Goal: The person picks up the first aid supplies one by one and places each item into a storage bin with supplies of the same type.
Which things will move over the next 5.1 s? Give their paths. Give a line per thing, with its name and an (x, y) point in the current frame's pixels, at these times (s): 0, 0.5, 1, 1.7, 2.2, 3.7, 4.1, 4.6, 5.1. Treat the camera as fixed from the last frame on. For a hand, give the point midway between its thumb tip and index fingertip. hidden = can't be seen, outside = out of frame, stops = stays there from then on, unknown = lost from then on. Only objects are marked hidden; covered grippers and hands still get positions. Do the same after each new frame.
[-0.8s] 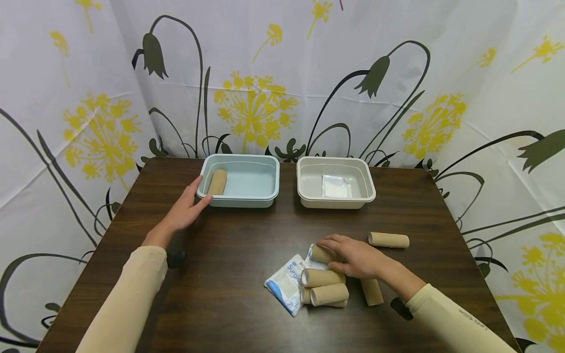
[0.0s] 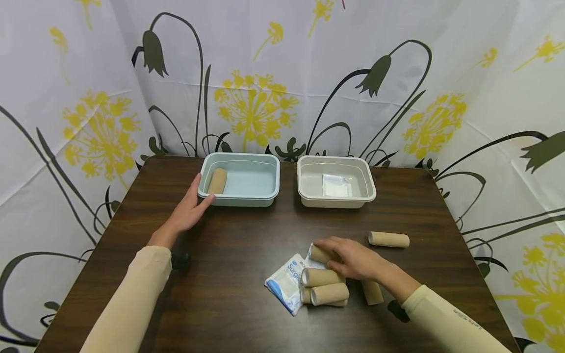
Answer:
brown cardboard tube: (324, 254) (303, 231) (277, 193) (260, 181) (256, 187) stops
right hand: (309, 252) (289, 226) (265, 192) (249, 178) (250, 174) (354, 221) (377, 233) (377, 235) (371, 235)

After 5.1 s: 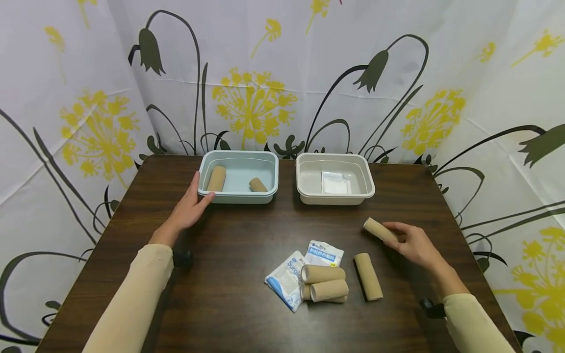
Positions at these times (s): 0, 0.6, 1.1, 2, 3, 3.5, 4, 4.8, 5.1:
brown cardboard tube: (380, 231) (344, 227) (293, 205) (240, 184) (247, 189) stops
right hand: (370, 231) (334, 226) (284, 204) (235, 182) (246, 182) (280, 193) (330, 235) (356, 272) (354, 274)

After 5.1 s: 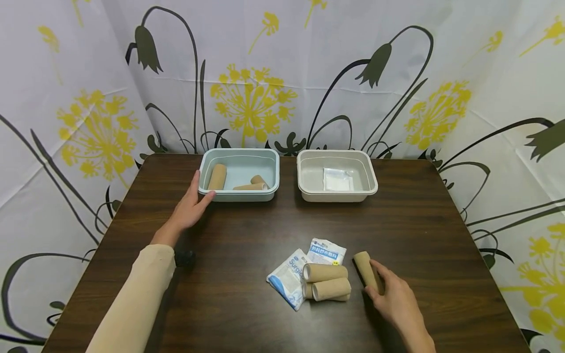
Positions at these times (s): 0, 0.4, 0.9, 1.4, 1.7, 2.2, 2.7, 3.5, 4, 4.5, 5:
brown cardboard tube: (366, 273) (363, 273) (362, 262) (329, 234) (298, 217) (264, 183) (240, 183) (241, 174) stops
right hand: (357, 272) (356, 273) (353, 261) (318, 234) (290, 217) (260, 184) (240, 184) (242, 183) (285, 203) (317, 266) (320, 288)

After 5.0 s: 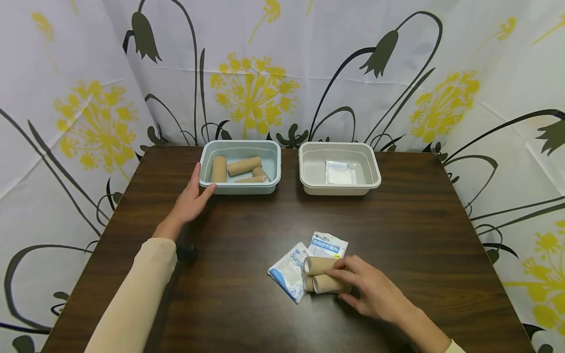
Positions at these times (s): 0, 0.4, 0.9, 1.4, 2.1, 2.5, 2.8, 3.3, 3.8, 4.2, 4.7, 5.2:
brown cardboard tube: (331, 282) (330, 277) (331, 267) (329, 259) (290, 223) (265, 190) (251, 185) (238, 177) stops
right hand: (321, 283) (319, 275) (321, 266) (320, 258) (279, 223) (257, 191) (244, 183) (232, 176) (245, 181) (272, 203) (309, 255) (312, 259)

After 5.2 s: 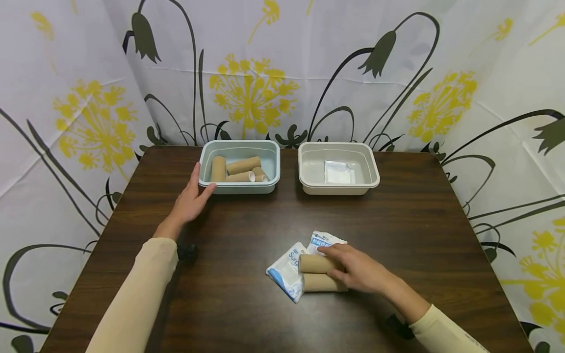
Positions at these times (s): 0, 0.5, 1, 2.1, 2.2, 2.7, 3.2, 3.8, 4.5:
brown cardboard tube: (320, 264) (318, 265) (308, 260) (261, 193) (257, 189) (250, 174) (240, 175) stops
right hand: (311, 258) (310, 262) (302, 258) (258, 192) (254, 185) (248, 171) (237, 169) (241, 173) (268, 200)

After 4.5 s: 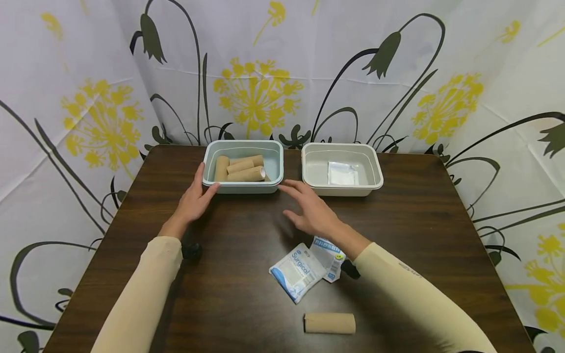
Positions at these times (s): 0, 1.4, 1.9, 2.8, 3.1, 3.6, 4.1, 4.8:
brown cardboard tube: (329, 323) (330, 319) (328, 314) (295, 224) (281, 191) (275, 163) (273, 171) (272, 171)
right hand: (271, 199) (318, 321) (317, 315) (286, 224) (274, 190) (267, 164) (268, 164) (277, 243)

